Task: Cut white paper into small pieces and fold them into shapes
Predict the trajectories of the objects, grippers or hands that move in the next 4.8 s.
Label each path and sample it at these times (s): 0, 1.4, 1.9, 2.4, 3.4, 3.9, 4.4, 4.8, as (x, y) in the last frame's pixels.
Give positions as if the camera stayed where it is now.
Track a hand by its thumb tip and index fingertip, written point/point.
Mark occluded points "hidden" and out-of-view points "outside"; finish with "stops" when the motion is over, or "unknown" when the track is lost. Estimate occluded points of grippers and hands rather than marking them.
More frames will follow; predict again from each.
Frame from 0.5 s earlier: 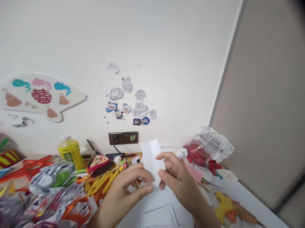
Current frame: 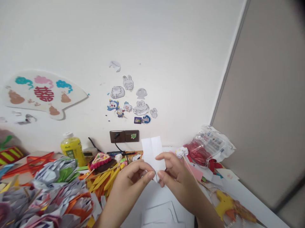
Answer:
small folded white paper: (153, 158) (146, 155) (145, 156) (150, 163) (152, 159) (155, 159) (157, 160) (158, 159)
left hand: (154, 171)/(153, 177) (151, 168)/(150, 166) (152, 166)/(149, 168) unknown
right hand: (160, 173)/(156, 161) (152, 174)/(151, 154) (155, 170)/(158, 147) (163, 168)/(152, 161) (156, 183)/(160, 184) (155, 176)/(157, 178) (157, 168)/(164, 175) (158, 167)/(163, 174)

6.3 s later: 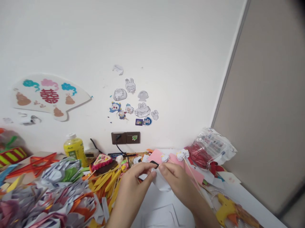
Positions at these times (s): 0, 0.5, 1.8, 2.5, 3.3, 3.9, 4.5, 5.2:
left hand: (154, 171)/(156, 167) (153, 171)/(155, 168) (154, 170)/(155, 178) (154, 170)/(153, 182) (153, 168)/(147, 176) (154, 168)/(153, 168) (152, 169)/(151, 171) (155, 170)/(154, 172)
right hand: (160, 164)/(167, 179) (158, 170)/(159, 181) (160, 168)/(161, 180) (159, 171)/(155, 178) (166, 167)/(166, 170) (169, 168)/(167, 169) (170, 171)/(164, 169) (168, 171)/(161, 167)

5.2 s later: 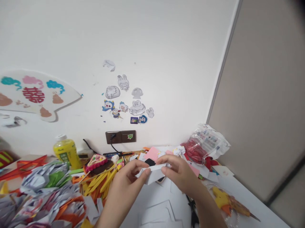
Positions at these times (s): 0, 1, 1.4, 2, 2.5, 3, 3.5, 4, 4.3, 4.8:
small folded white paper: (155, 174) (156, 174) (155, 174) (155, 179) (155, 180) (154, 176) (153, 177) (156, 177) stops
left hand: (150, 169)/(148, 171) (150, 170)/(150, 180) (149, 171)/(149, 183) (154, 174)/(154, 185) (155, 173)/(156, 179) (156, 173)/(156, 172) (157, 172)/(157, 175) (154, 170)/(155, 177) (155, 170)/(155, 177) (154, 170)/(153, 180)
right hand: (163, 169)/(156, 166) (161, 166)/(156, 165) (161, 167)/(156, 163) (158, 172)/(151, 166) (159, 167)/(153, 165) (158, 168)/(152, 167) (158, 165)/(155, 168) stops

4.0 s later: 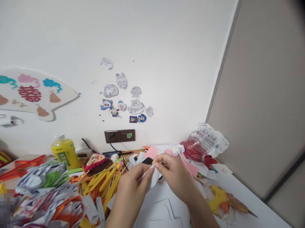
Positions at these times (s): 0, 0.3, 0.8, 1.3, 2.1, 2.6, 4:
small folded white paper: (154, 176) (155, 177) (155, 175) (156, 172) (153, 179) (158, 171) (156, 160)
left hand: (153, 169)/(154, 176) (154, 169)/(154, 176) (153, 169)/(152, 179) (151, 169)/(149, 182) (152, 172)/(145, 188) (151, 169)/(149, 184) (148, 173)/(142, 164)
right hand: (156, 163)/(154, 168) (156, 166)/(154, 169) (156, 164)/(155, 170) (160, 159)/(160, 165) (153, 165)/(154, 174) (165, 154)/(163, 161) (168, 149)/(168, 149)

